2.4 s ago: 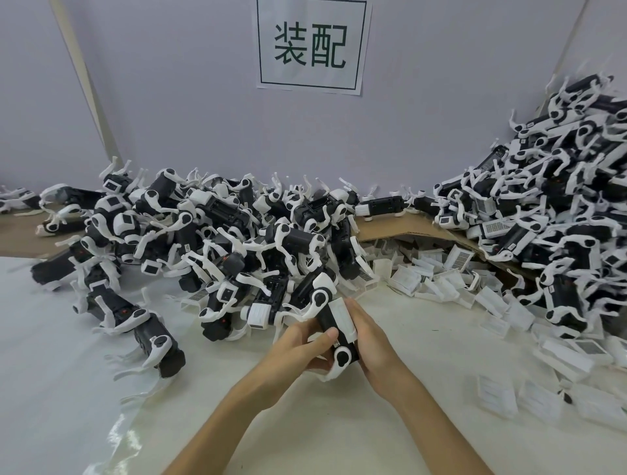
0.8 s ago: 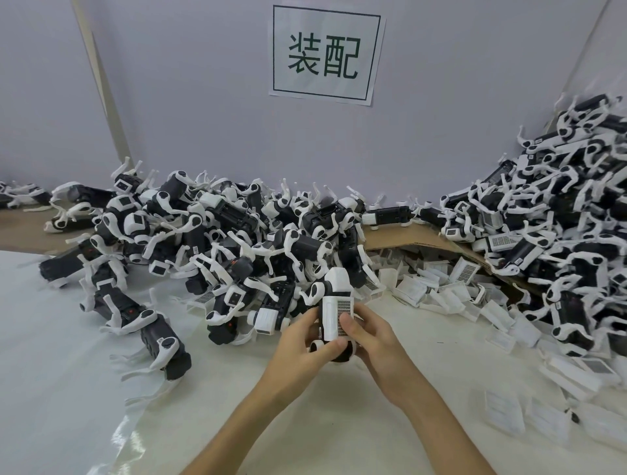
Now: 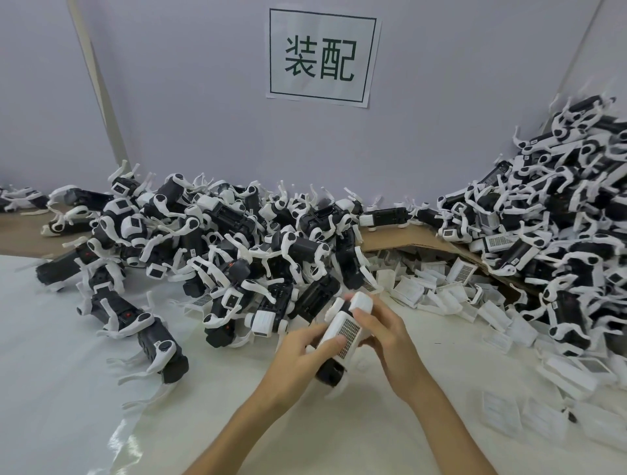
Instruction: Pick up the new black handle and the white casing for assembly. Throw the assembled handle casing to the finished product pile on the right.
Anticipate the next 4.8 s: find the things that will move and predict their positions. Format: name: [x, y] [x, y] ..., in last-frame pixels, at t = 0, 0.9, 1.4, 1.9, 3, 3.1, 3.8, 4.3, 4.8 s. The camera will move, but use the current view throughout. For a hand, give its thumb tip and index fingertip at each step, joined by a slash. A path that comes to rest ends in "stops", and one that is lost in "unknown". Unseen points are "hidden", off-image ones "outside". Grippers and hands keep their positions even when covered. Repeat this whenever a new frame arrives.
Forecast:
black handle with white legs: [316, 297] [316, 297] [316, 297] [317, 297] [315, 292] [313, 291] [289, 283] [314, 313] [321, 310]
white casing with grille: hidden hidden hidden hidden hidden hidden [355, 329] [373, 304] [376, 303]
left hand: [344, 334]/[354, 333] [294, 309]/[317, 330] [304, 312]/[298, 291] [307, 317]/[303, 294] [322, 310]/[325, 303] [315, 307]/[322, 302] [292, 289]/[309, 299] [313, 305]/[328, 308] [323, 319]/[319, 321]
right hand: [351, 312]/[342, 295] [560, 83]/[562, 78] [400, 309]/[401, 290] [316, 305]/[332, 262] [341, 301]/[324, 298] [338, 302]/[323, 301] [343, 350]/[345, 319] [383, 309]/[378, 292] [378, 295]/[364, 290]

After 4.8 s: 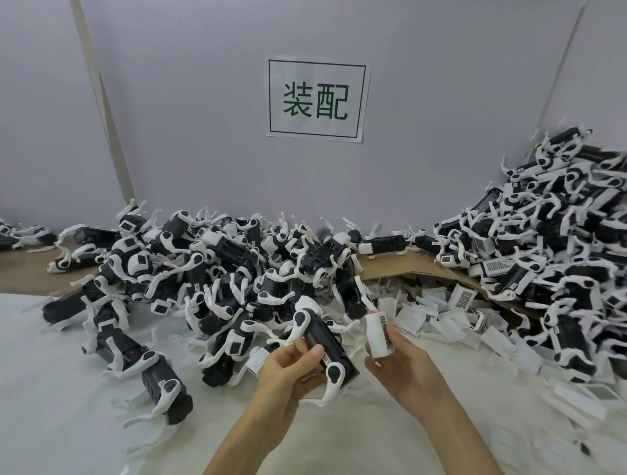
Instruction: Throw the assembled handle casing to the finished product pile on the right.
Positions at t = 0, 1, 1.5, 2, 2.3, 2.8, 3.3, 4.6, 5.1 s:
black handle with white legs: [324, 344] [329, 347] [329, 347] [331, 348] [331, 348] [328, 349] [327, 354] [321, 354] [324, 359]
white casing with grille: [378, 335] [348, 343] [338, 346] [335, 349] [334, 349] [330, 351] [330, 364] [323, 360] [325, 367]
left hand: [326, 354]/[323, 355] [326, 353]/[331, 346] [329, 350]/[324, 348] [320, 340]/[336, 338] [330, 347]/[342, 326] [337, 367]/[334, 338] [350, 378]/[336, 341] [325, 347]/[333, 336] [326, 350]/[334, 337]
right hand: [380, 327]/[365, 321] [345, 338]/[339, 330] [343, 344]/[346, 354] [338, 347]/[339, 347] [338, 345]/[333, 341] [331, 351]/[342, 354] [331, 342]/[321, 337] [331, 336]/[314, 343] [329, 343]/[318, 345]

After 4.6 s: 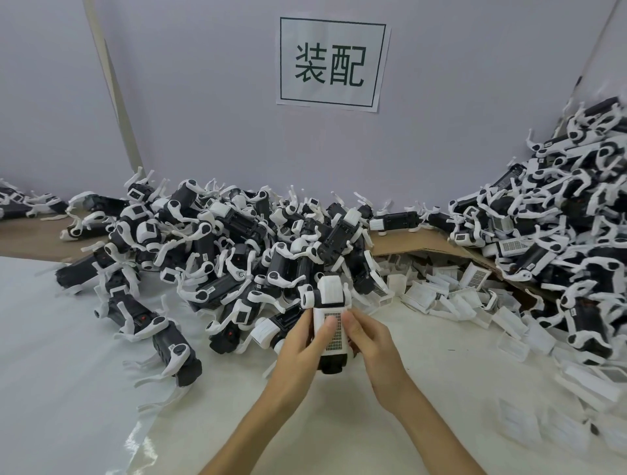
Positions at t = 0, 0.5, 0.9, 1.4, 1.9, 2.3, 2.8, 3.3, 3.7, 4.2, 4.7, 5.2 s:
black handle with white legs: [330, 325] [333, 330] [334, 328] [334, 324] [326, 322] [310, 317] [316, 320] [332, 306] [331, 304] [327, 305] [338, 317] [338, 322]
white casing with grille: [331, 331] [333, 338] [334, 335] [335, 330] [328, 327] [310, 323] [314, 326] [333, 306] [332, 308] [328, 308] [339, 323] [340, 329]
left hand: [334, 318]/[342, 308] [335, 322]/[344, 309] [349, 335]/[342, 319] [350, 335]/[343, 313] [327, 327]/[349, 323] [304, 296]/[332, 297] [312, 301]/[339, 304] [342, 324]/[342, 301] [337, 327]/[338, 302] [334, 325]/[335, 299] [339, 324]/[343, 306] [347, 343]/[344, 321]
right hand: [341, 308]/[322, 314] [338, 315]/[326, 317] [340, 310]/[327, 316] [338, 309]/[329, 310] [322, 329]/[332, 300] [305, 338]/[321, 310] [311, 335]/[326, 309] [343, 311]/[326, 315] [342, 316]/[326, 310] [338, 317]/[324, 308] [342, 316]/[331, 309] [343, 329]/[363, 283]

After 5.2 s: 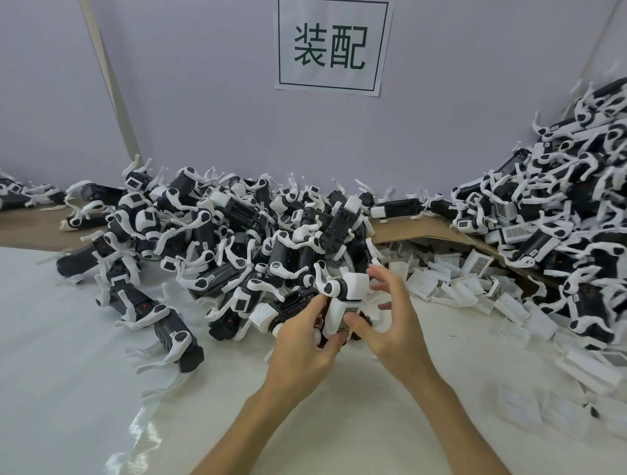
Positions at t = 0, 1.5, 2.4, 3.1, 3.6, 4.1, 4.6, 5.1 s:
black handle with white legs: [339, 309] [342, 327] [343, 325] [343, 328] [334, 312] [336, 318] [337, 320] [326, 314]
white casing with grille: [341, 315] [336, 336] [336, 332] [335, 335] [330, 321] [338, 326] [337, 325] [329, 320]
left hand: [348, 329]/[345, 308] [338, 339]/[333, 327] [341, 340]/[336, 324] [349, 340]/[337, 326] [355, 319]/[339, 324] [348, 347]/[340, 317] [357, 338]/[350, 315] [327, 298]/[318, 290]
right hand: [344, 315]/[364, 270] [328, 344]/[335, 309] [330, 342]/[338, 304] [331, 347]/[342, 311] [340, 312]/[346, 309] [339, 311]/[345, 309] [336, 311]/[351, 318] [322, 325]/[330, 295]

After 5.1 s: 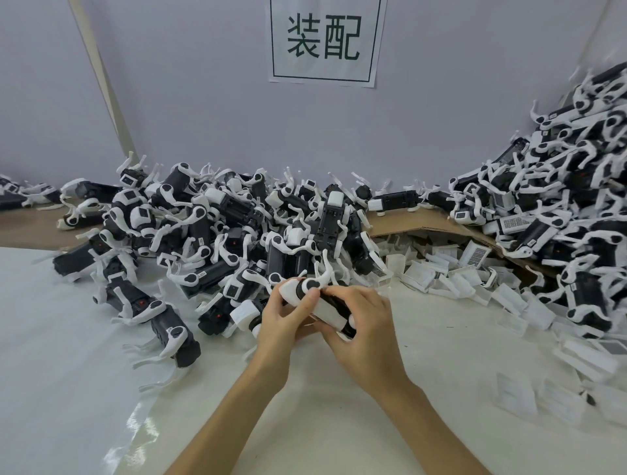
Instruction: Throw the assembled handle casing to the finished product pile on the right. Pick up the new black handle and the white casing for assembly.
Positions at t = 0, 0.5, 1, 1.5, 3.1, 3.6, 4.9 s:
black handle with white legs: [321, 307] [331, 296] [313, 292] [320, 293] hidden hidden hidden
white casing with grille: [324, 312] [332, 301] [312, 298] [322, 296] hidden hidden hidden
black handle with white legs: hidden hidden hidden hidden [354, 298] [347, 299] [345, 325]
left hand: [321, 291]/[313, 283] [334, 302]/[317, 277] [323, 296]/[310, 281] [327, 295]/[313, 281] [312, 302]/[317, 293] [311, 309]/[317, 300] [347, 315]/[343, 307]
right hand: [317, 318]/[324, 288] [328, 300]/[335, 276] [318, 308]/[331, 290] [328, 305]/[334, 294] [530, 79]/[519, 82] [357, 315]/[359, 300] [356, 300]/[343, 310]

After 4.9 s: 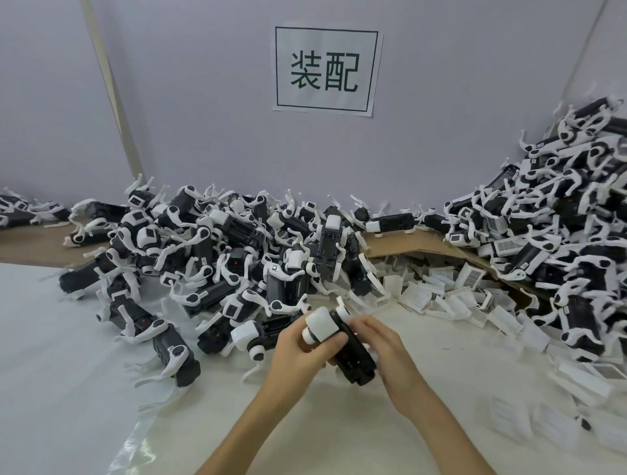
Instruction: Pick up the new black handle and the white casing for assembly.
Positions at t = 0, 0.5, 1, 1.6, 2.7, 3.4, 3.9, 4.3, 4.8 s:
black handle with white legs: [342, 346] [331, 328] [311, 318] [321, 326] [337, 328] [339, 333] [338, 333] [332, 334] [332, 336]
white casing with grille: hidden hidden [414, 296] [405, 306] [358, 324] [350, 329] [346, 331] [336, 337] [335, 339]
left hand: [344, 335]/[340, 328] [340, 336]/[330, 315] [305, 304]/[326, 302] [314, 313]/[338, 323] [334, 329]/[327, 294] [342, 331]/[332, 294] [336, 327]/[328, 292] [347, 334]/[332, 308] [343, 339]/[331, 306]
right hand: [353, 321]/[341, 330] [341, 331]/[332, 327] [389, 321]/[402, 300] [396, 312]/[402, 311] [365, 314]/[352, 307] [359, 316]/[344, 310] [351, 318]/[344, 307] [337, 329]/[335, 321] [334, 332]/[330, 316]

